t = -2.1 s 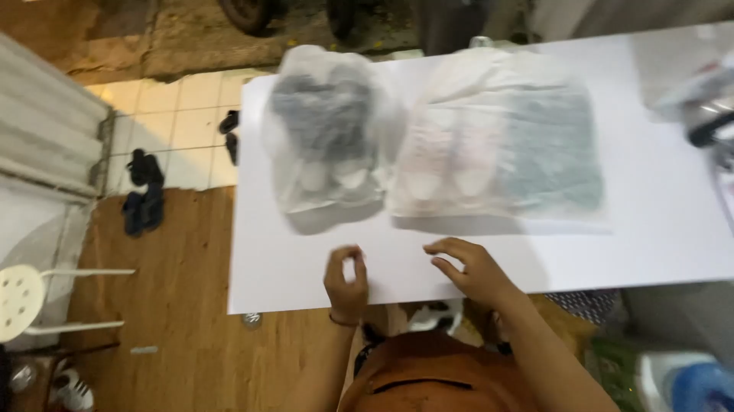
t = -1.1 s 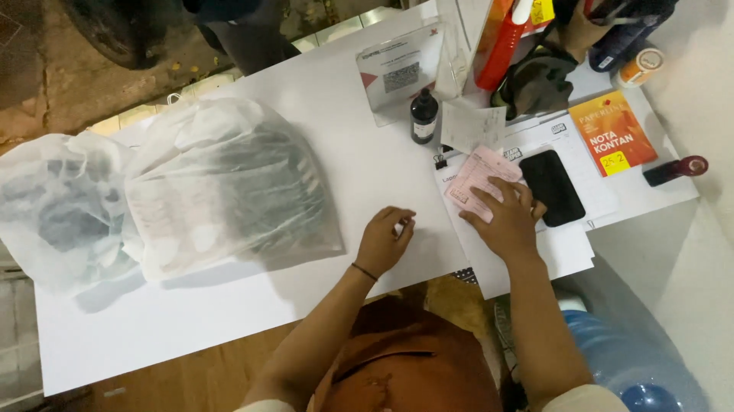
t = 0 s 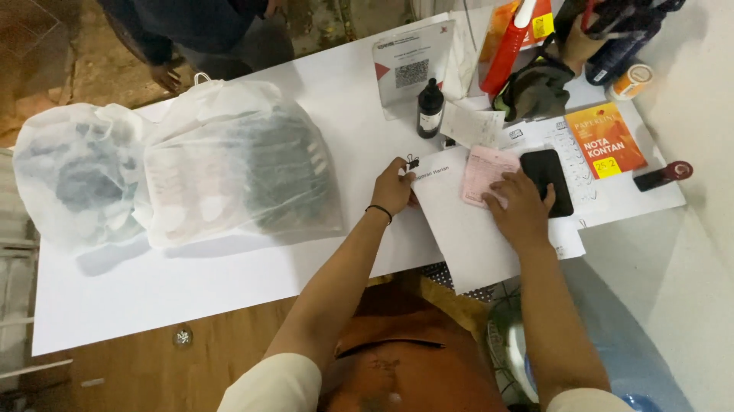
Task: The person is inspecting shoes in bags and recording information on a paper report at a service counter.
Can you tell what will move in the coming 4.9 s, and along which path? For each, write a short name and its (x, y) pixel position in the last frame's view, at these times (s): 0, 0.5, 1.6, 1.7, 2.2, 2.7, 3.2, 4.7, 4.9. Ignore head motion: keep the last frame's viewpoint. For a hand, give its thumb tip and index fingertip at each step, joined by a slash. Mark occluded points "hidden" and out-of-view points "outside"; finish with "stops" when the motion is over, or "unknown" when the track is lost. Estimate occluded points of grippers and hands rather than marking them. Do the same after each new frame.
pink receipt: (489, 176) (500, 179) (479, 133) (469, 137) (470, 143) (486, 132) (538, 137) stops
white receipt: (471, 125) (471, 125) (471, 125) (471, 125) (462, 110) (458, 112) hidden (508, 149) (510, 148)
daily report sheets with binder clip: (473, 220) (428, 231) (414, 237) stops
left hand: (415, 173)/(413, 173) (366, 182)/(367, 179) (356, 191)/(355, 190) (357, 191)/(356, 190) (359, 191)/(358, 192) (366, 191)/(359, 183) (363, 192)/(360, 186) (429, 305)/(439, 281) (429, 306)/(437, 279)
right hand: (487, 191)/(492, 189) (498, 183)/(502, 176) (479, 122)/(504, 124) (473, 118)/(506, 123) (471, 140)/(523, 115) (481, 136)/(508, 113) (542, 137)/(552, 99) (550, 146)/(552, 141) (570, 81)/(575, 67)

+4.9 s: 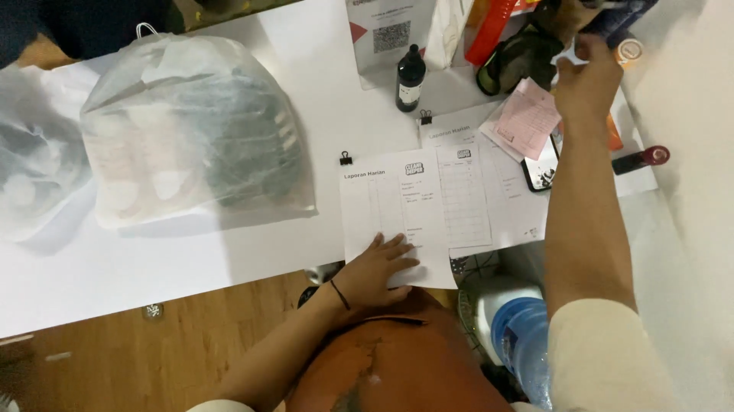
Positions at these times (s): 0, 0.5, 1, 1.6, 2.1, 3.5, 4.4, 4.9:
pen: hidden hidden (497, 135) (431, 176) (406, 181) (379, 193) (384, 194) (398, 190)
left hand: (409, 291)/(418, 263) (410, 290)/(418, 261) (411, 276)/(410, 250) (388, 248)/(395, 240) (388, 248)/(392, 244) (385, 250)/(389, 248) (381, 250)/(385, 248) (379, 249)/(382, 247)
right hand: (566, 57)/(573, 42) (611, 5)/outside (494, 129)/(545, 113) (430, 171)/(422, 176) (373, 189)/(381, 181) (356, 193)/(362, 191) (361, 192)/(366, 193) (369, 192)/(376, 189)

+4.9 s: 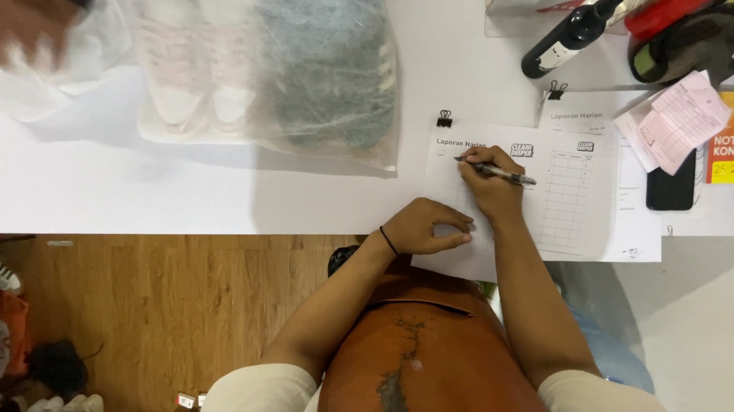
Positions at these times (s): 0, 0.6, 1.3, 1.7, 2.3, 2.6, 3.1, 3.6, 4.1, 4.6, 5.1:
pen: (495, 171) (489, 172) (490, 174) (487, 175) (510, 176) (503, 174) (514, 176) stops
right hand: (458, 164)/(469, 163) (457, 162)/(466, 162) (461, 162)/(468, 165) (461, 163)/(468, 166) (474, 167)/(484, 167) (470, 164)/(479, 164) (480, 163)/(489, 164) (477, 165)/(487, 166) (480, 164)/(489, 167) stops

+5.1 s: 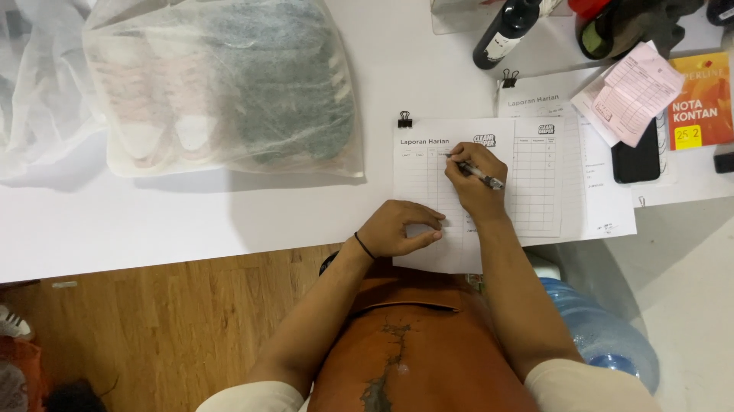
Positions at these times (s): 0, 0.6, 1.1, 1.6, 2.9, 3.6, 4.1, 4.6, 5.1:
daily report sheets with binder clip: (451, 195) (451, 195) (451, 195) (451, 195) (494, 186) (526, 182) stops
pen: (475, 172) (483, 170) (479, 172) (568, 151) (677, 146) (679, 197) (615, 148) outside hidden
black smartphone: (635, 156) (635, 156) (635, 156) (635, 156) (650, 160) (632, 207) (506, 184) stops
left hand: (441, 234)/(440, 233) (441, 235)/(439, 233) (440, 234)/(440, 231) (432, 195)/(442, 179) (448, 120)/(439, 116) (530, 160)/(518, 146) (522, 165)/(508, 151) (518, 175)/(508, 154) (518, 176)/(509, 155)
right hand: (449, 160)/(455, 165) (452, 160)/(461, 163) (453, 160)/(461, 163) (535, 152)/(577, 127) (621, 174)/(673, 167) (611, 225)/(639, 224) (610, 158)/(602, 159) outside outside

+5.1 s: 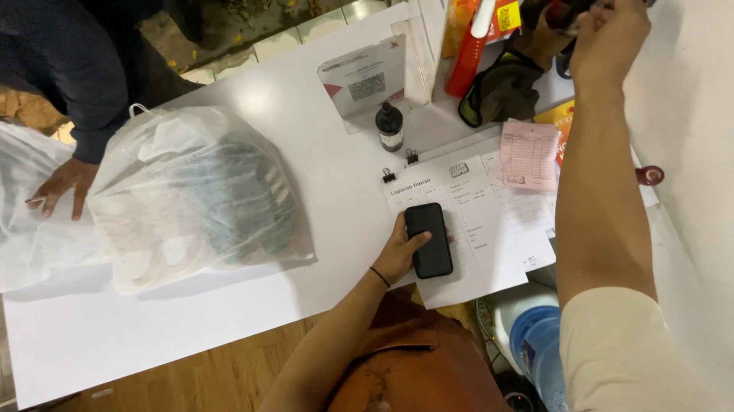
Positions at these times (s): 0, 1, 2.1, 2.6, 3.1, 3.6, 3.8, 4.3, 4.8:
black smartphone: (428, 240) (425, 240) (446, 282) outside outside outside outside outside outside
left hand: (429, 232)/(426, 213) (427, 232)/(422, 214) (415, 250)/(433, 238) (469, 295)/(464, 295) outside (506, 394)/(500, 387) (507, 392)/(502, 384) (553, 389)/(547, 386) (525, 163)/(495, 151)
right hand: (589, 15)/outside (573, 16)/(560, 11) (436, 309)/(455, 287) outside outside outside outside outside outside

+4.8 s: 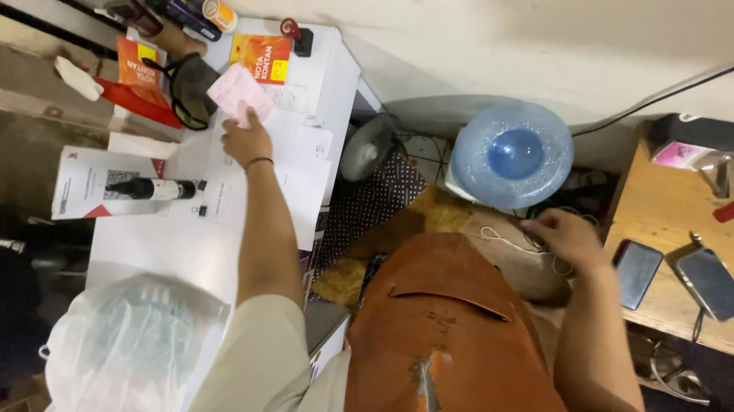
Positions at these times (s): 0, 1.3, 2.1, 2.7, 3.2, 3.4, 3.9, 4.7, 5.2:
pink receipt: (240, 95) (235, 97) (468, 166) (647, 236) outside outside hidden hidden hidden
white receipt: hidden (206, 94) (419, 142) (672, 166) outside outside hidden outside outside
left hand: (248, 108)/(235, 122) (245, 110)/(223, 105) (450, 182)/(421, 162) (651, 224)/(624, 224) outside outside unknown
right hand: (524, 221)/(536, 234) (490, 220)/(495, 218) (473, 174)/(490, 146) (675, 233)/outside outside outside unknown

